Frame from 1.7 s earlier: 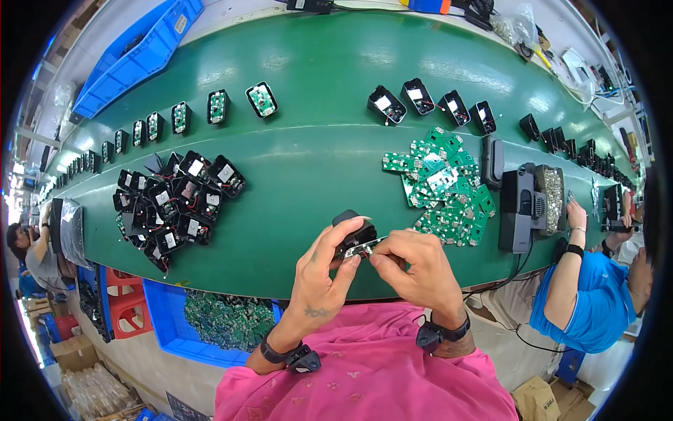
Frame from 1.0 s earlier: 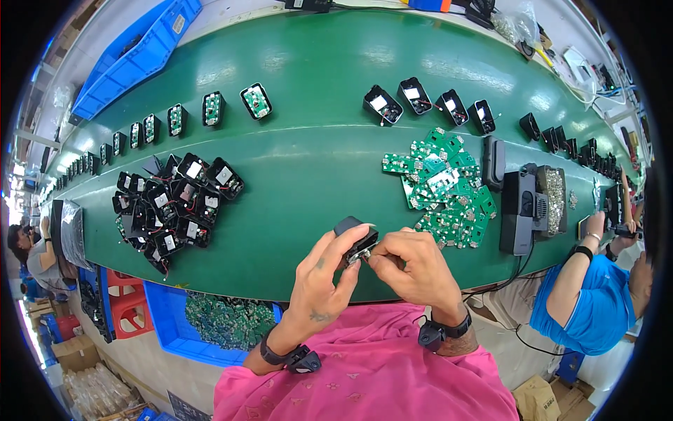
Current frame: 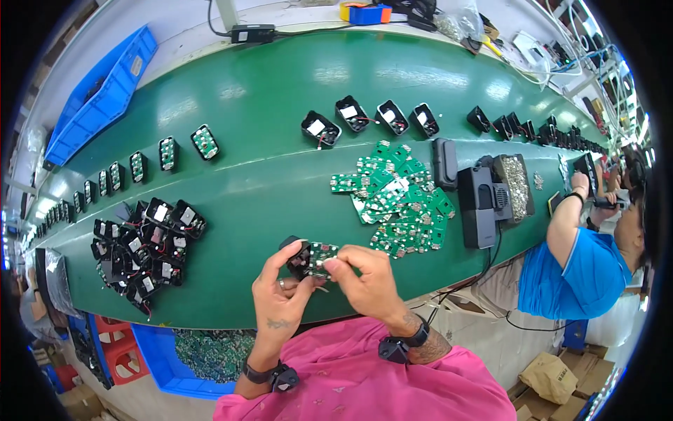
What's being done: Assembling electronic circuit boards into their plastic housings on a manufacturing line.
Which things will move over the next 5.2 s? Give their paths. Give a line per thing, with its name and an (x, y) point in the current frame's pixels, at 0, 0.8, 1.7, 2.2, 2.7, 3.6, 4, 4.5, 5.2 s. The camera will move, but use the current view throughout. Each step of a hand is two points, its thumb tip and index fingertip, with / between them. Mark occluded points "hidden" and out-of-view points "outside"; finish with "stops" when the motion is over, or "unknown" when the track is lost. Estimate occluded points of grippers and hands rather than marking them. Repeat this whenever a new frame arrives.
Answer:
black plastic housing: (299, 257) (295, 256) (287, 246) (238, 136) (215, 144) stops
green circuit board: (320, 260) (295, 262) (287, 254) (239, 136) (215, 142) stops
black plastic housing: (321, 128) (321, 128) (321, 128) (321, 128) (304, 130) (273, 252) (266, 261) (270, 243) (291, 239)
green circuit board: (345, 183) (345, 183) (345, 183) (345, 183) (342, 183) (337, 184) (349, 190) (289, 254) (290, 253)
left hand: (314, 280)/(295, 241) (298, 263)/(295, 236) (291, 244)/(289, 224) (235, 131)/(236, 119) (303, 154)/(291, 109) (292, 257)/(303, 251) (286, 255)/(297, 240) (294, 260)/(299, 230) (305, 260)/(289, 221)
right hand: (326, 265)/(330, 268) (315, 266)/(327, 269) (303, 242)/(297, 214) (352, 201)/(350, 174) (321, 155)/(313, 142) (342, 194)/(334, 170) (347, 188)/(355, 178) (300, 241)/(307, 244) (305, 256)/(299, 238)

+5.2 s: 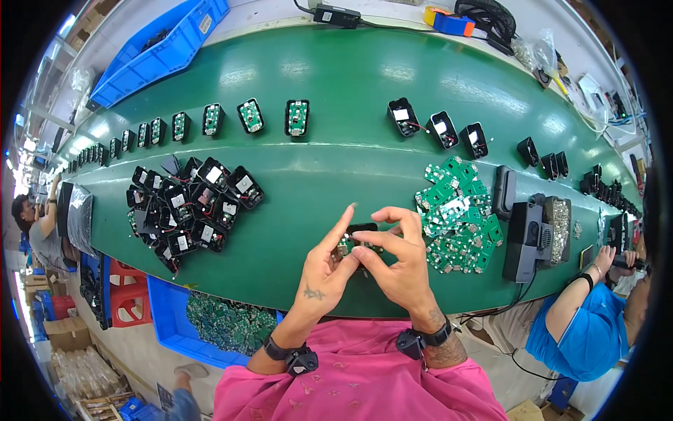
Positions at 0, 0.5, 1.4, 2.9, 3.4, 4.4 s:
black plastic housing: (363, 235) (363, 228) (380, 230) (364, 231) (365, 236) (353, 165)
green circuit board: (349, 245) (362, 240) (377, 245) (359, 247) (364, 239) (352, 165)
left hand: (360, 255)/(352, 213) (364, 250)/(352, 213) (362, 253)/(364, 206) (343, 243)/(341, 214) (357, 245)/(355, 213) (339, 166)/(341, 150)
right hand: (362, 251)/(361, 233) (374, 240)/(376, 238) (382, 257)/(387, 258) (364, 254)/(367, 260) (373, 243)/(382, 253) (355, 168)/(354, 151)

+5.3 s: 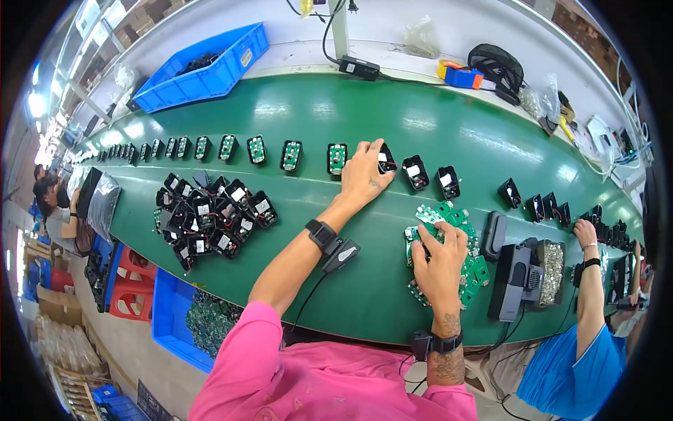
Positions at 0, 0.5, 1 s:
black plastic housing: (385, 159) (366, 227) (361, 242)
green circuit board: hidden (447, 238) (375, 250)
left hand: (391, 176)/(380, 140) (374, 239)/(382, 232) (366, 258)/(373, 252)
right hand: (418, 246)/(425, 228) (463, 230)/(453, 235) (386, 253)/(380, 248)

